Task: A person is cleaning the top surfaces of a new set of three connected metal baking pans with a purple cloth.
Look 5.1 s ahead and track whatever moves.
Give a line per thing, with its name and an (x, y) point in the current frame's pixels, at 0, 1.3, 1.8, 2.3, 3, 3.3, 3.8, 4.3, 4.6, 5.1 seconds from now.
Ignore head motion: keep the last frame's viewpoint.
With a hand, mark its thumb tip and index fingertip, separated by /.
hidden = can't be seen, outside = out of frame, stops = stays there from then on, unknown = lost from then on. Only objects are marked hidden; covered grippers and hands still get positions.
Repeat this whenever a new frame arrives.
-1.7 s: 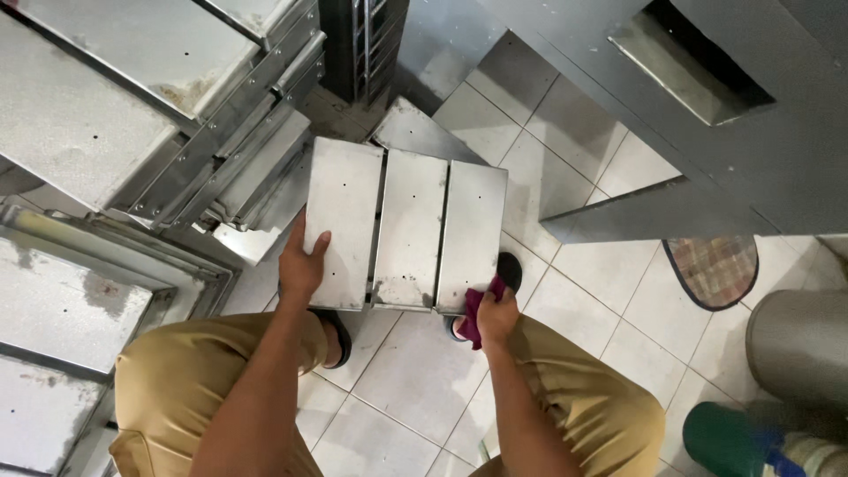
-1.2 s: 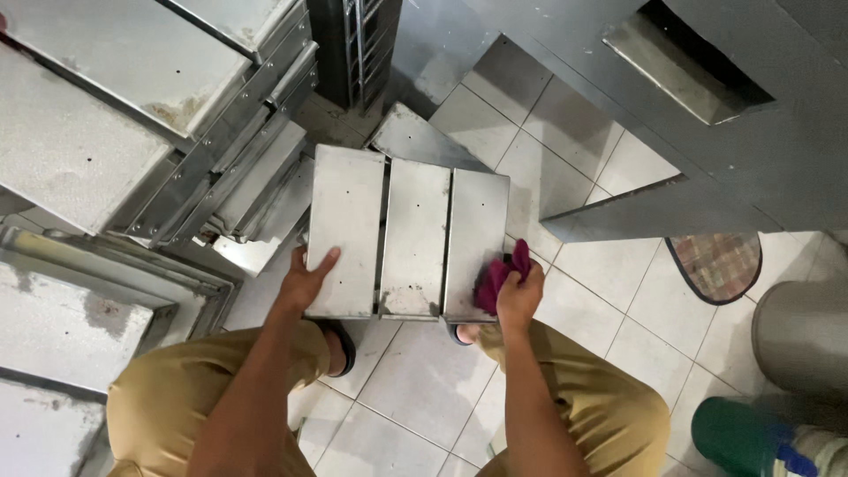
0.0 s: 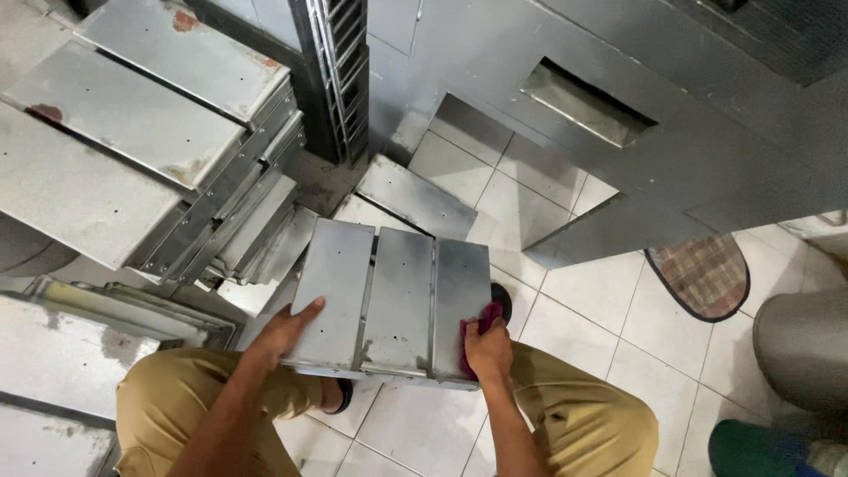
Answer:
set of three connected metal baking pans: (398, 301) (378, 260) (378, 262) (379, 265) (387, 260) (383, 270) (391, 273) (402, 286) (402, 293) (388, 265)
purple cloth: (478, 331) (358, 238) (384, 194) (409, 199) (465, 246) (468, 289) (472, 311) (441, 377) (393, 412) (411, 355)
left hand: (328, 303)/(297, 318) (334, 291)/(313, 272) (388, 292)/(376, 262) (388, 291)/(379, 261) (357, 303)/(339, 275) (339, 352)/(312, 386) (360, 342)/(348, 337) (349, 322)/(343, 314) (345, 292)/(344, 284) (332, 312)/(319, 299)
right hand: (475, 327)/(490, 334) (372, 258)/(361, 234) (390, 211)/(385, 190) (416, 215)/(411, 192) (462, 280)/(469, 253) (463, 287)/(477, 280) (468, 303)/(476, 303) (460, 357)/(475, 366) (419, 383)/(416, 396) (409, 347)/(412, 345)

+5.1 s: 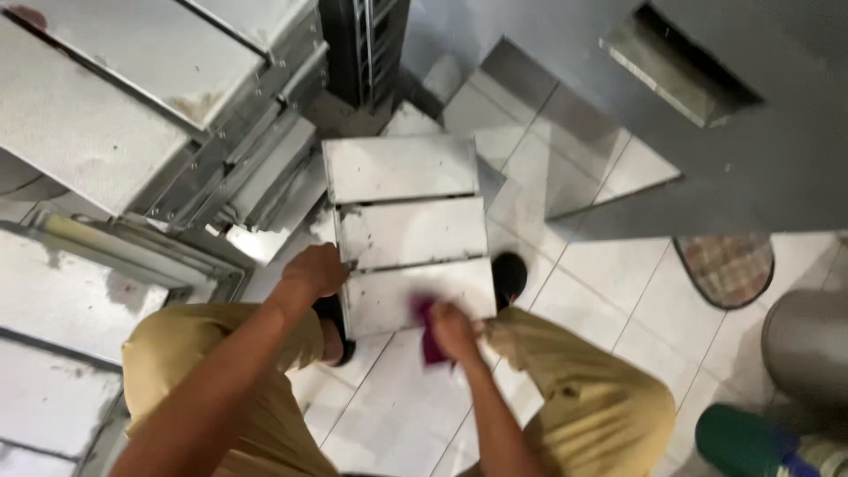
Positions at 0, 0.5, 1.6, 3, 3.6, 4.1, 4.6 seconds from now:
purple cloth: (429, 329) (374, 311) (461, 270) (562, 292) (471, 281) (393, 304) (359, 327)
left hand: (351, 278)/(336, 262) (354, 277)/(350, 273) (358, 303)/(358, 264) (377, 281)/(363, 265) (349, 281)/(364, 267) (357, 287)/(363, 269) (370, 293)/(363, 269)
right hand: (429, 321)/(430, 318) (376, 328)/(363, 311) (450, 281)/(442, 275) (531, 295)/(536, 280) (461, 293)/(464, 271) (388, 324)/(388, 331) (351, 348)/(353, 319)

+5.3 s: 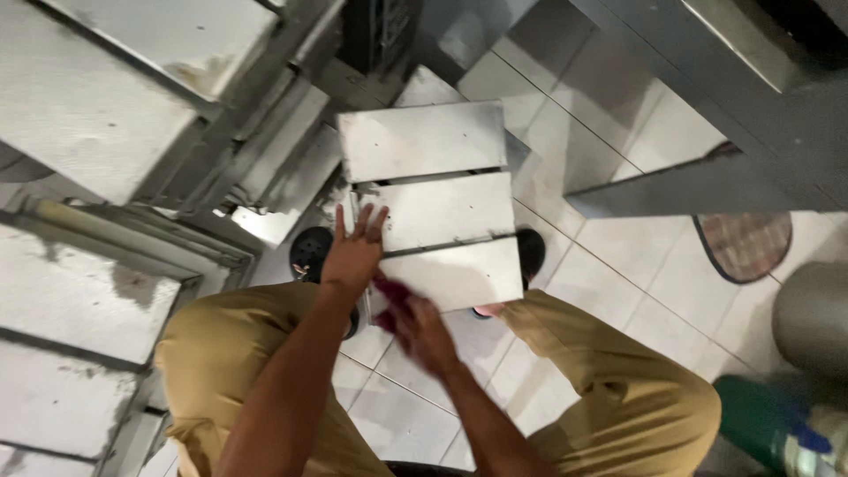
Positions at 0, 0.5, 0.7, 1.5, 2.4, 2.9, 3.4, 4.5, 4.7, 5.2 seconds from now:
purple cloth: (390, 299) (386, 279) (501, 275) (480, 259) (515, 253) (523, 274) (528, 265) (441, 263) (487, 268) (492, 281)
left hand: (384, 286)/(381, 241) (383, 277)/(381, 240) (390, 284)/(382, 238) (390, 285)/(381, 237) (438, 285)/(465, 256) (440, 299)/(455, 259) (433, 275)/(449, 263) (418, 270)/(443, 256) (416, 272)/(441, 256) (432, 275)/(441, 257)
right hand: (401, 327)/(395, 310) (388, 318)/(385, 291) (491, 272)/(478, 282) (468, 285)/(471, 258) (501, 286)/(509, 255) (525, 287)/(533, 260) (498, 284)/(514, 262) (438, 295)/(436, 280) (471, 297)/(473, 284) (478, 296)/(481, 279)

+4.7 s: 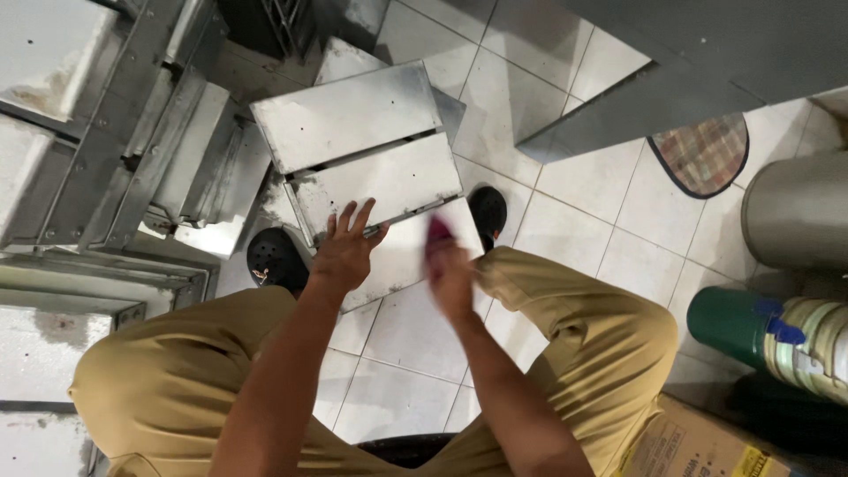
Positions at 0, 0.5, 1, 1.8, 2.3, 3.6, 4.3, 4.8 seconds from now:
purple cloth: (437, 238) (444, 251) (339, 290) (315, 241) (459, 204) (301, 177) (293, 168) (284, 175)
left hand: (362, 257)/(386, 236) (376, 257)/(386, 238) (385, 238)/(383, 229) (409, 237)/(387, 234) (385, 275)/(385, 234) (347, 273)/(289, 221) stops
right hand: (426, 271)/(427, 258) (433, 268)/(432, 251) (329, 306)/(333, 302) (329, 288)/(332, 293) (446, 238)/(449, 220) (321, 215)/(310, 207) (317, 202)/(299, 189) (305, 200)/(291, 189)

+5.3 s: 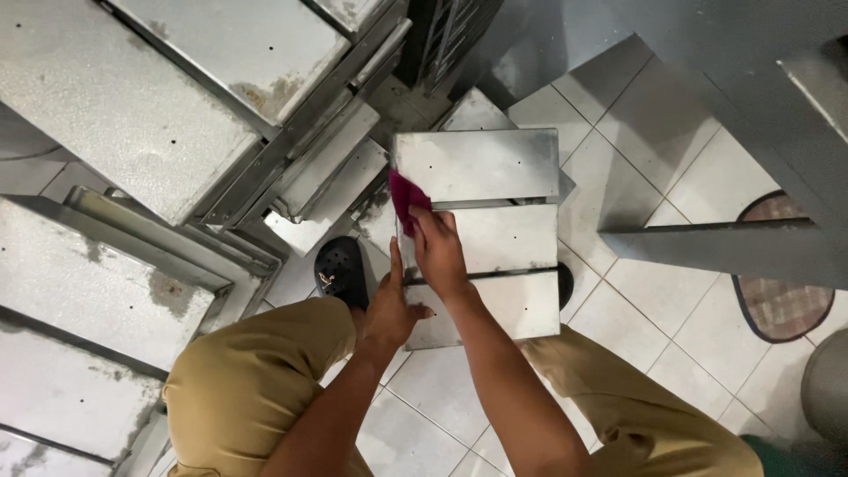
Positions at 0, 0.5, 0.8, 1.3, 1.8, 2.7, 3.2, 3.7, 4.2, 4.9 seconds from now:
set of three connected metal baking pans: (477, 240) (481, 239) (482, 236) (482, 240) (483, 238) (483, 238) (482, 241) (479, 277) (473, 269) (482, 277)
purple cloth: (407, 199) (525, 219) (459, 235) (421, 248) (416, 200) (485, 190) (558, 259) (506, 350) (451, 354) (579, 303)
left hand: (432, 318)/(392, 247) (439, 314)/(396, 246) (439, 316)/(396, 247) (430, 307)/(397, 246) (440, 318)/(396, 246) (443, 316)/(397, 244) (443, 317)/(400, 245) (448, 286)/(433, 225) (454, 238)/(454, 179) (425, 295)/(395, 297)
right hand: (417, 235)/(408, 221) (509, 245)/(515, 227) (463, 279)/(459, 269) (420, 291)/(415, 275) (419, 241)/(414, 223) (468, 222)/(469, 210) (561, 261)/(572, 250) (532, 345)/(530, 346) (476, 357)/(474, 353) (596, 294)/(601, 287)

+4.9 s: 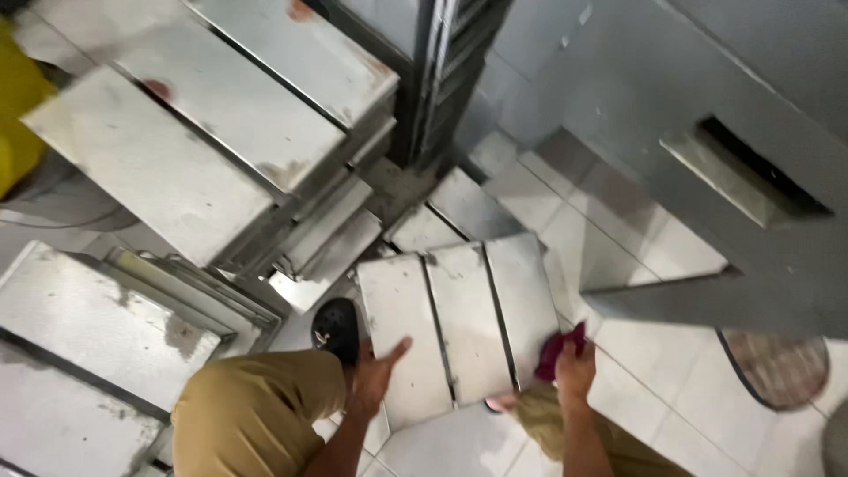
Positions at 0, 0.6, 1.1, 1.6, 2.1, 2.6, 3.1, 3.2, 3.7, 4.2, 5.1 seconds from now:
set of three connected metal baking pans: (464, 325) (455, 290) (449, 289) stops
purple cloth: (558, 350) (538, 343) (502, 302) (509, 238) (510, 227) (528, 229) (534, 228) (502, 228) (539, 237) (532, 254) (507, 279)
left hand: (410, 340)/(383, 344) (389, 301)/(365, 313) (421, 324)/(412, 279) (447, 353)/(440, 293) (452, 334)/(440, 288) stops
right hand: (571, 340)/(577, 334) (540, 336)/(554, 336) (487, 349)/(505, 321) (495, 274)/(509, 245) (499, 252)/(510, 230) (514, 243)/(526, 234) (517, 247)/(534, 231) (510, 248)/(516, 234) (514, 261)/(531, 242) (512, 278)/(522, 258) (499, 314)/(502, 288)

